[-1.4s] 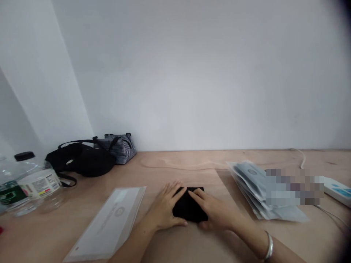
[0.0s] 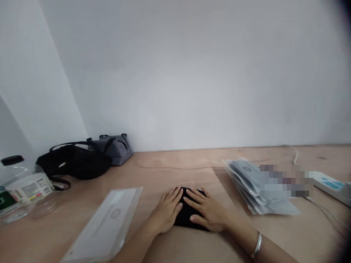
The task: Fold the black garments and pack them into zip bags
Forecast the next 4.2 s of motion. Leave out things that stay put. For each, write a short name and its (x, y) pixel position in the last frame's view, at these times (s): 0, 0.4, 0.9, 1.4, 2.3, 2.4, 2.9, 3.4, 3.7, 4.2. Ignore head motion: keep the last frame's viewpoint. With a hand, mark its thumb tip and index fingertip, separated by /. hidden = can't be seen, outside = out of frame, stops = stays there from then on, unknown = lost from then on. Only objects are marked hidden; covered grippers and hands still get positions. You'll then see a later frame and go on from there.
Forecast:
black garment: (189, 208) (193, 201) (200, 200) (201, 193) (201, 203) (200, 203) (196, 215) (190, 213) (189, 203) (188, 205)
frosted zip bag: (107, 224) (107, 224) (107, 224) (168, 210) (171, 209) (171, 209) (175, 196) (175, 194) (176, 191) (177, 190)
left hand: (182, 205)/(184, 191) (165, 194)/(163, 190) (130, 207)/(129, 210) (180, 195)/(180, 201) (182, 194)/(185, 199) (183, 192)/(186, 199) (191, 198)/(194, 199) (187, 213)/(192, 199) (187, 211)/(193, 197) (183, 211)/(194, 202)
right hand: (192, 221)/(184, 199) (193, 207)/(194, 192) (196, 230)/(190, 196) (199, 204)/(193, 186) (190, 210)/(184, 195) (187, 208)/(182, 194) (197, 208)/(195, 197) (197, 226)/(187, 197) (191, 216)/(187, 192) (205, 206)/(191, 199)

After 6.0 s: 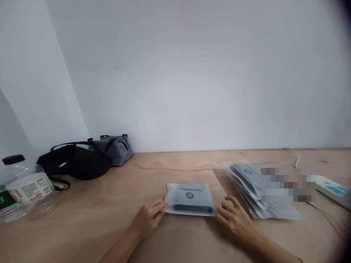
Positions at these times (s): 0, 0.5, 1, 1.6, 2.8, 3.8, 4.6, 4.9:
black garment: (191, 202) (189, 202) (193, 180) hidden hidden hidden hidden hidden
frosted zip bag: (190, 199) (188, 198) (195, 178) (249, 172) (250, 173) (250, 173) (248, 171) (222, 159)
left hand: (164, 209)/(166, 218) (187, 223)/(188, 194) (160, 186)/(166, 181) (175, 194)/(176, 190) (182, 209)/(179, 193) (179, 206)/(178, 192) (179, 205)/(178, 193) (166, 188)/(168, 184)
right hand: (217, 217)/(219, 223) (202, 217)/(187, 195) (217, 195)/(195, 180) (230, 174)/(231, 165) (195, 206)/(196, 192) (196, 203)/(196, 190) (244, 167)/(240, 161) (225, 166)/(218, 158)

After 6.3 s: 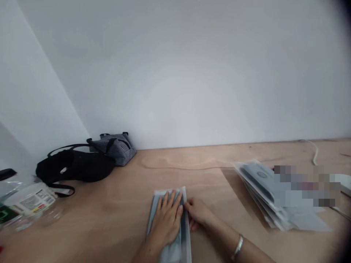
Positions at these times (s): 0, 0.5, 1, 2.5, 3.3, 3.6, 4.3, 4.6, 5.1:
black garment: (169, 226) (167, 229) (170, 228) (220, 189) (210, 192) (209, 190) (202, 193) (199, 194) (193, 193)
frosted zip bag: (169, 226) (168, 227) (168, 226) (125, 232) stops
left hand: (182, 208)/(182, 194) (182, 208)/(181, 194) (177, 205)/(178, 192) (197, 222)/(191, 202) (176, 216)/(172, 201) (176, 219)/(173, 202) (175, 203)/(165, 192) (182, 201)/(176, 185) (176, 182)/(173, 175)
right hand: (184, 204)/(180, 213) (186, 248)/(189, 254) (175, 209)/(177, 215) (226, 194)/(231, 193) (194, 194)/(192, 187) (206, 198)/(204, 185) (211, 198)/(206, 186) (208, 201)/(204, 187) (213, 181)/(205, 174)

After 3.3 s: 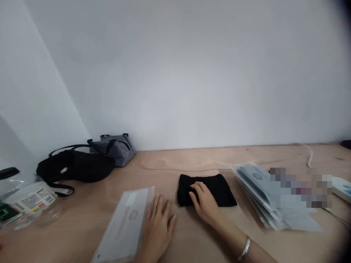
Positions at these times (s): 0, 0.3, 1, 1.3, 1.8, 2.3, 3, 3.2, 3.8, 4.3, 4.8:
black garment: (206, 190) (205, 190) (198, 192) (195, 193) (191, 192) (189, 194) (202, 232) (205, 225) stops
frosted zip bag: (258, 181) (258, 181) (258, 181) (258, 181) (258, 181) (258, 181) (258, 181) (258, 181) (260, 181) (214, 180) (184, 226)
black garment: hidden hidden hidden hidden hidden hidden hidden hidden hidden (213, 182) (183, 225)
left hand: (174, 217)/(171, 201) (174, 219)/(171, 202) (173, 203)/(163, 193) (180, 201)/(174, 185) (174, 183)/(172, 177) (172, 178)/(172, 176) (177, 229)/(182, 219) (192, 230)/(191, 208) unknown
right hand: (192, 195)/(190, 188) (204, 199)/(202, 186) (208, 199)/(204, 187) (206, 202)/(202, 188) (211, 182)/(203, 176) (210, 180)/(207, 179) (216, 229)/(215, 223) (208, 234)/(201, 206) (245, 178)/(241, 168) (226, 190)/(211, 176) (206, 210)/(199, 194)

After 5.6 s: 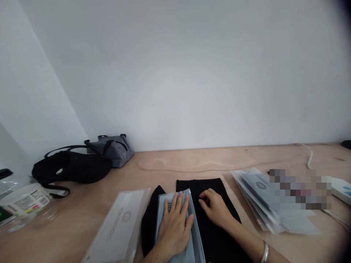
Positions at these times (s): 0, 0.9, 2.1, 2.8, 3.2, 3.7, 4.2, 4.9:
frosted zip bag: (179, 227) (178, 228) (180, 229) (179, 228) (139, 225) (117, 228) (114, 231) (114, 231)
black garment: (178, 226) (176, 229) (210, 208) (209, 194) (212, 196) (196, 196) (199, 196) (190, 198)
left hand: (192, 216)/(190, 197) (190, 214)/(188, 197) (189, 217)/(187, 198) (172, 220)/(169, 198) (135, 211)/(135, 195) (134, 210)/(135, 195) (201, 215)/(198, 194) (174, 193)/(170, 180)
right hand: (199, 201)/(198, 198) (194, 223)/(197, 228) (204, 206)/(203, 204) (219, 193)/(225, 191) (219, 197)/(226, 193) (197, 190)/(196, 193) (210, 203)/(205, 191) (219, 194)/(207, 185)

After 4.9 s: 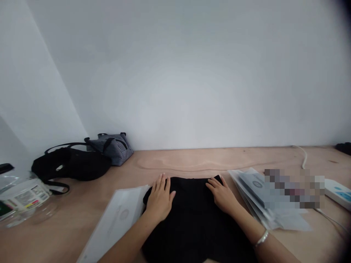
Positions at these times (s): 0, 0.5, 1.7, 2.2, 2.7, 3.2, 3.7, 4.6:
black garment: (189, 194) (191, 194) (199, 224) stops
frosted zip bag with black garment inside: (258, 188) (258, 188) (258, 188) (240, 184) (179, 226) (183, 226) stops
left hand: (173, 191)/(169, 178) (168, 182)/(169, 182) unknown
right hand: (217, 192)/(205, 184) (225, 181)/(216, 180) (229, 188)/(227, 177) (236, 184)/(229, 169) (197, 213)/(189, 201) (202, 193)/(200, 191) (194, 190)/(194, 195) (198, 217)/(199, 220)

